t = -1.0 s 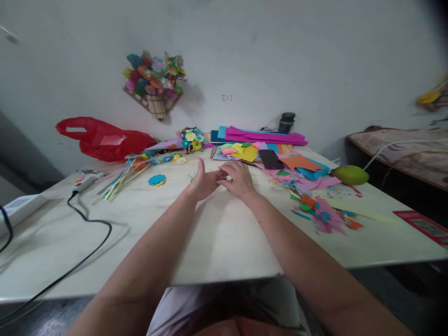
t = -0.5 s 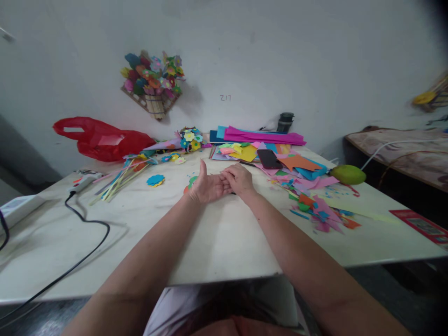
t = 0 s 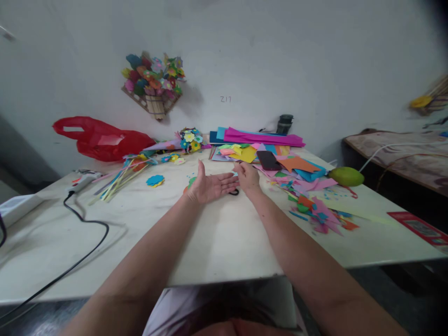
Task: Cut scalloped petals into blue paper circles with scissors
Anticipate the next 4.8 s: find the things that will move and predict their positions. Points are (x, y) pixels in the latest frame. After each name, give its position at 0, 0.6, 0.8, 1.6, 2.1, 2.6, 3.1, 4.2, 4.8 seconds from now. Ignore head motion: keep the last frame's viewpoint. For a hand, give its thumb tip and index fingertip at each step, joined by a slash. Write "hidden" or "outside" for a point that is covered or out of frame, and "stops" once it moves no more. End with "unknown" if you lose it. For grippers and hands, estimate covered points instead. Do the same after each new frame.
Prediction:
blue paper circle: (200, 186) (200, 186) (200, 186) (200, 186) (200, 185) (197, 182) (198, 179) (201, 172) (216, 178)
left hand: (200, 160)/(235, 174) (203, 161)/(236, 179) (221, 165)/(235, 177) (204, 169)/(195, 174) (201, 186)/(196, 181) (195, 177)/(191, 178) (197, 173)/(194, 172) (201, 166)/(201, 170) (225, 179)/(216, 183)
right hand: (235, 165)/(232, 171) (231, 165)/(231, 175) (225, 165)/(219, 167) (224, 179)/(222, 181) (223, 186)/(223, 183) (224, 186)/(223, 185) (224, 185)/(224, 186) (224, 182)/(223, 182) (220, 174)/(226, 180)

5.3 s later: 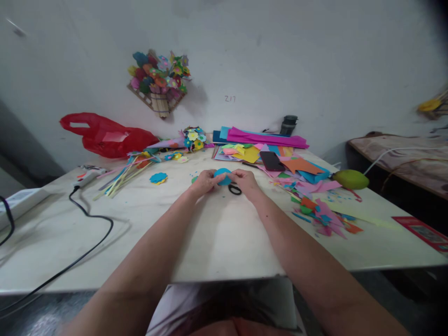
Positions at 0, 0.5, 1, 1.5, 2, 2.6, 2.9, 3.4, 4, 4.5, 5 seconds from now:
blue paper circle: (223, 176) (228, 171) (214, 165) (217, 168) (218, 169) (219, 171) (219, 171) (220, 171) (220, 173) (222, 176) (225, 177)
light blue scalloped paper flower: hidden hidden (240, 175) (240, 175) (240, 175) (240, 175) (244, 176) (242, 169) (229, 173) stops
left hand: (229, 177)/(222, 181) (229, 181)/(219, 181) (218, 164)/(212, 170) (220, 167)/(215, 173) (220, 168)/(215, 174) (222, 169)/(216, 175) (221, 170)/(217, 176) (221, 170)/(217, 176) (225, 172)/(219, 176) (225, 172)/(224, 177) (228, 176)/(223, 179)
right hand: (226, 173)/(230, 179) (230, 167)/(232, 174) (247, 168)/(245, 169) (246, 178)/(238, 179) (243, 178)/(242, 174) (245, 177)/(247, 175) (244, 179)/(249, 177) (243, 169)/(242, 172) (227, 169)/(233, 177) (225, 171)/(237, 179) (224, 173)/(231, 177)

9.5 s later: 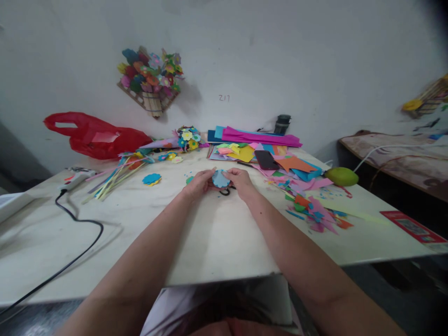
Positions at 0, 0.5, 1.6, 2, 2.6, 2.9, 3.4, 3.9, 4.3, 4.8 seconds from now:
black-handled scissors: (224, 189) (224, 189) (224, 182) (228, 174) (220, 176) (218, 177) stops
blue paper circle: (221, 178) (219, 175) (206, 167) (199, 165) (200, 164) (202, 165) stops
light blue scalloped paper flower: (221, 178) (219, 175) (206, 166) (199, 165) (200, 164) (202, 164) stops
left hand: (221, 169)/(221, 176) (224, 175)/(221, 175) (210, 164)/(205, 167) (203, 162)/(199, 165) (203, 164)/(200, 164) (206, 163)/(201, 164) stops
right hand: (217, 170)/(225, 176) (220, 168)/(224, 173) (232, 185)/(226, 182) (227, 179)/(226, 176) (215, 177)/(218, 183) (213, 179)/(215, 185) stops

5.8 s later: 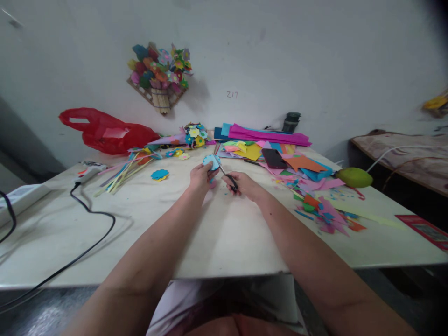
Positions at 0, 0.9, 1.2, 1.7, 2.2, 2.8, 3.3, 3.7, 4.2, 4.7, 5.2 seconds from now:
blue paper circle: (211, 162) (212, 163) (212, 163) (211, 162) (211, 163) (211, 163) (213, 163) (215, 163) (216, 163) (219, 163) (221, 163)
light blue scalloped paper flower: (211, 162) (212, 162) (212, 162) (211, 162) (211, 162) (211, 162) (213, 162) (215, 162) (216, 163) (219, 163) (221, 163)
left hand: (216, 160)/(210, 162) (215, 162)/(210, 162) (214, 163)/(211, 162) (213, 163)/(211, 161) (212, 163)/(210, 161) (214, 162)/(210, 161) (213, 162)/(211, 161) (213, 163)/(211, 162) (215, 164)/(211, 165) (218, 163)/(212, 168) (220, 164)/(216, 170)
right hand: (221, 179)/(223, 182) (224, 181)/(224, 183) (226, 182)/(224, 183) (225, 180)/(223, 182) (226, 181)/(223, 181) (226, 180)/(223, 181) (224, 177)/(222, 178) (223, 176)/(222, 176) (225, 175)/(224, 177) stops

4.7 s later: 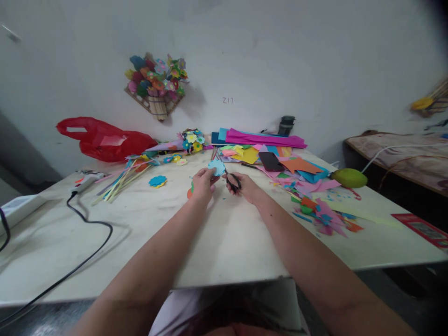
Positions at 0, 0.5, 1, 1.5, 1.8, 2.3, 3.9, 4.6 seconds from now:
blue paper circle: (216, 168) (218, 168) (218, 168) (218, 168) (217, 168) (217, 169) (224, 184) (222, 180)
light blue scalloped paper flower: (216, 168) (218, 168) (218, 167) (218, 167) (217, 167) (217, 168) (224, 184) (222, 180)
left hand: (215, 168)/(210, 173) (217, 169)/(214, 175) (219, 169)/(218, 175) (216, 169)/(215, 174) (216, 169)/(214, 174) (216, 169)/(212, 173) (222, 181)/(215, 182) (225, 181)/(219, 182)
right hand: (225, 178)/(223, 181) (225, 177)/(225, 180) (222, 175)/(225, 181) (222, 175)/(225, 181) (220, 176)/(223, 180) (218, 177)/(224, 181) (226, 179)/(230, 172) (222, 183)/(227, 175)

